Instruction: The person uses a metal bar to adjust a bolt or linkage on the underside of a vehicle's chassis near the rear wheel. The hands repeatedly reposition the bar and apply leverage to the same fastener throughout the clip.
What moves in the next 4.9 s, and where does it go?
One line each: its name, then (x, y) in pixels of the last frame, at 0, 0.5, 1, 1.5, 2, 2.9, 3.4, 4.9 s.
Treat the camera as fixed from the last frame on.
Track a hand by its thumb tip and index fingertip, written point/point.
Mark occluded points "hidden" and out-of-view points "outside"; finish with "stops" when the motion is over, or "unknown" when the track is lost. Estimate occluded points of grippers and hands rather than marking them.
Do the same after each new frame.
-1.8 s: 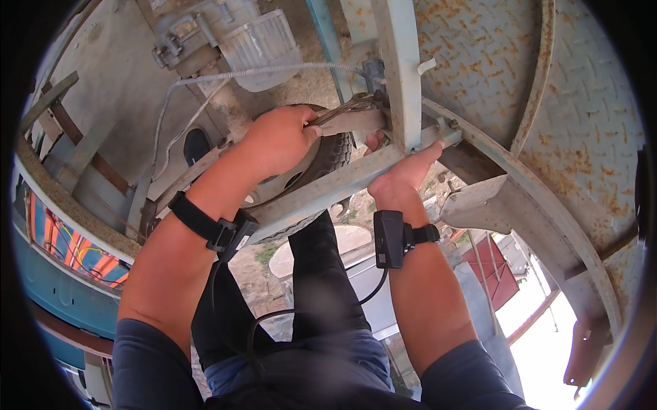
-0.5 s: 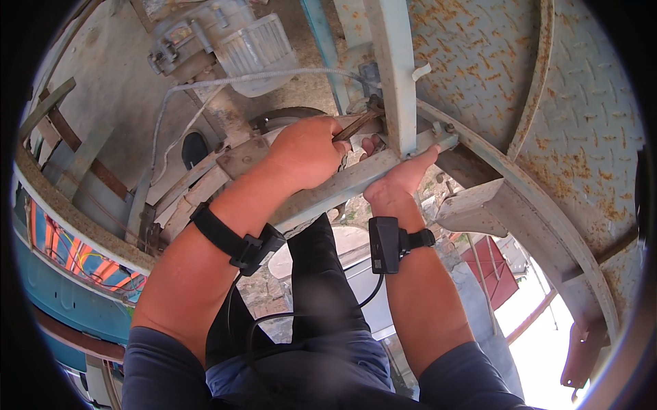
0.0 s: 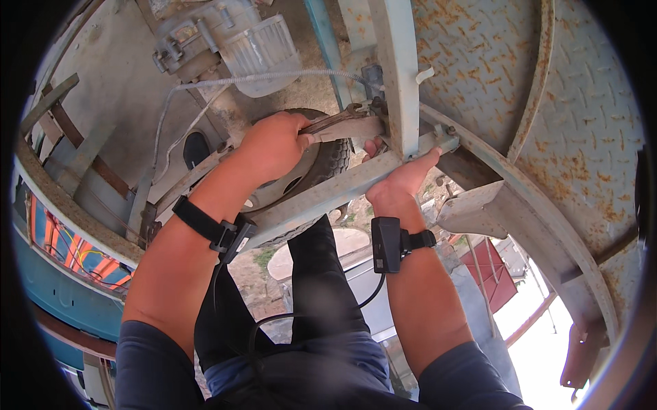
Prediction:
rusty open-end wrench: (327, 122) (359, 144) (362, 141) (327, 121) (357, 146) (338, 118) (322, 137) (329, 113)
left hand: (308, 140)/(305, 129) (359, 162)/(346, 157) (356, 161)/(346, 151) (307, 136)/(304, 125) (353, 165)/(339, 165) (309, 131)/(316, 116) (311, 159)/(306, 152) (300, 120)/(308, 109)

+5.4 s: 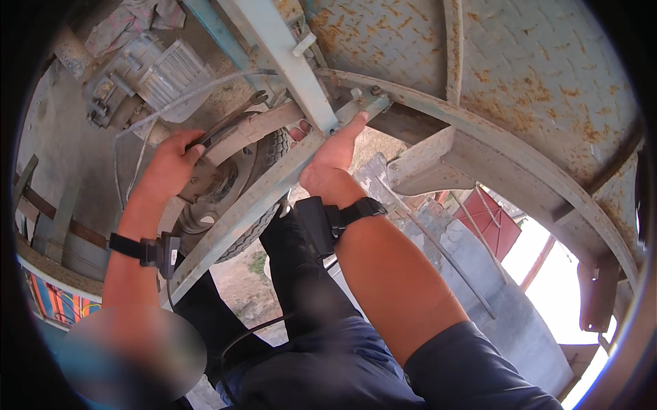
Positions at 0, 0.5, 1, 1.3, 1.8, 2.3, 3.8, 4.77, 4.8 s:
rusty open-end wrench: (220, 126) (373, 203) (198, 145) (227, 158) (261, 139) (235, 159) (210, 160) (212, 177) (210, 176)
left hand: (199, 148)/(200, 134) (320, 216)/(346, 185) (188, 189)/(185, 170) (224, 186)/(224, 181) (262, 160)/(259, 156) (232, 188)/(234, 176) (202, 192)/(204, 178) (205, 211)/(207, 196) (203, 211)/(204, 196)
right hand: (366, 114)/(318, 114) (355, 112)/(307, 115) (359, 114)/(313, 115) (363, 112)/(316, 115) (366, 112)/(322, 111) (362, 112)/(313, 115) (349, 109)/(304, 115) (355, 112)/(308, 117) (354, 112)/(308, 117)

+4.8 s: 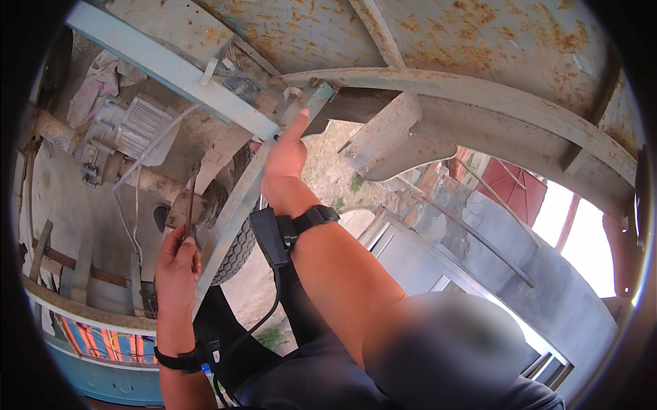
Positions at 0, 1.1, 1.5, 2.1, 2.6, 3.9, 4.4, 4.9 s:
rusty open-end wrench: (190, 207) (212, 182) (225, 169) (247, 163) (244, 155) (221, 176) (241, 163) (250, 154)
left hand: (189, 239)/(190, 225) (213, 207)/(215, 198) (229, 188)/(228, 181) (255, 183)/(249, 179) (252, 172)/(249, 174) (222, 195)/(222, 189) (248, 186)/(242, 186) (260, 174)/(255, 179)
right hand: (308, 112)/(271, 129) (316, 109)/(276, 125) (321, 107)/(280, 118) (322, 104)/(290, 111) (321, 105)/(289, 111) (324, 107)/(282, 118) (324, 104)/(287, 112) (335, 109)/(300, 118)

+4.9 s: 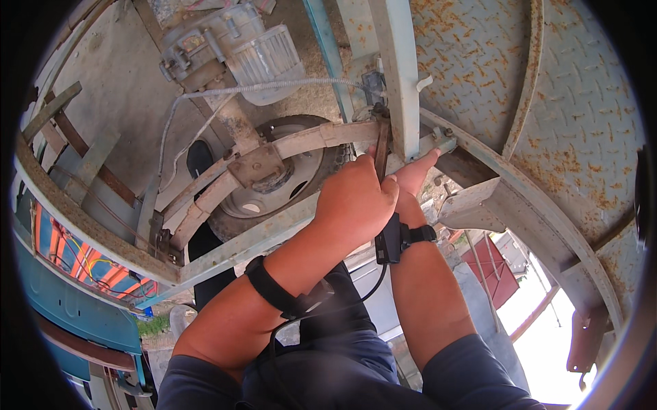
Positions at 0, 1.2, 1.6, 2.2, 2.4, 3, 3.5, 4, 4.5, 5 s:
rusty open-end wrench: (381, 157) (320, 149) (354, 157) (371, 153) (384, 153) (333, 131) (319, 144) (362, 159) (375, 161) (339, 140)
left hand: (387, 179)/(368, 178) (312, 167)/(306, 163) (348, 179)/(339, 156) (369, 180)/(356, 156) (393, 183)/(374, 159) (313, 144)/(317, 127) (304, 165)/(305, 154) (362, 181)/(348, 175) (383, 183)/(364, 176) (323, 157)/(319, 143)

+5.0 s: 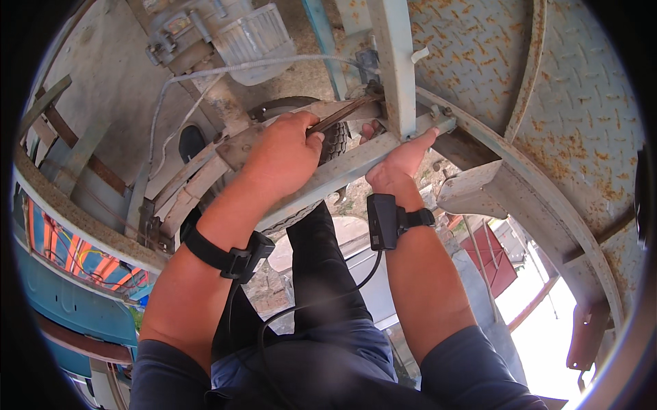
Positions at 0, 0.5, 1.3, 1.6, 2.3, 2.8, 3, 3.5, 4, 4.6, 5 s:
rusty open-end wrench: (333, 118) (307, 103) (351, 133) (309, 138) (333, 110) (310, 109) (320, 134) (344, 143) (358, 137) (338, 125) (328, 108)
left hand: (316, 136)/(312, 122) (285, 120)/(288, 110) (349, 165)/(331, 160) (309, 172)/(292, 169) (307, 125)/(310, 113) (285, 131)/(287, 122) (304, 161)/(299, 153) (340, 168)/(329, 165) (356, 159)/(340, 155) (322, 143)/(319, 142) (302, 121)/(306, 111)
right hand: (436, 130)/(391, 115) (437, 131)/(392, 114) (442, 127)/(404, 111) (434, 124)/(392, 111) stops

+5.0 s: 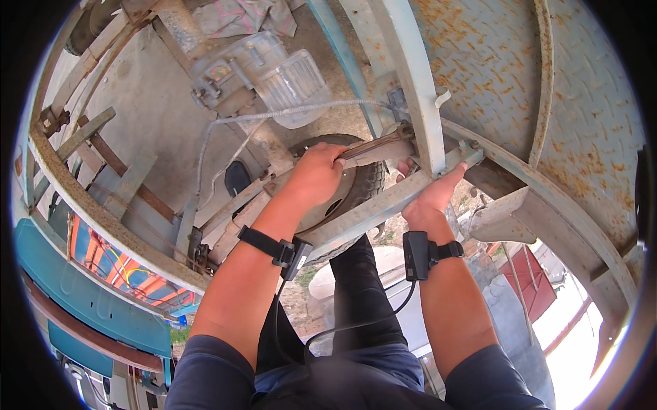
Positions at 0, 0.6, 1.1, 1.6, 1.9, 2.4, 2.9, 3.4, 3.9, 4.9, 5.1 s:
rusty open-end wrench: (364, 148) (353, 163) (390, 176) (405, 174) (406, 176) (410, 173) (384, 164) (356, 137) (369, 178) (408, 169) (383, 162)
left hand: (341, 161)/(344, 151) (341, 188)/(340, 181) (382, 201)/(373, 196) (409, 201)/(391, 202) (412, 201)/(393, 201) (418, 199)/(401, 199) (372, 185)/(365, 179) (335, 149)/(337, 139) (361, 200)/(355, 189) (408, 197)/(398, 191) (370, 182)/(366, 173)

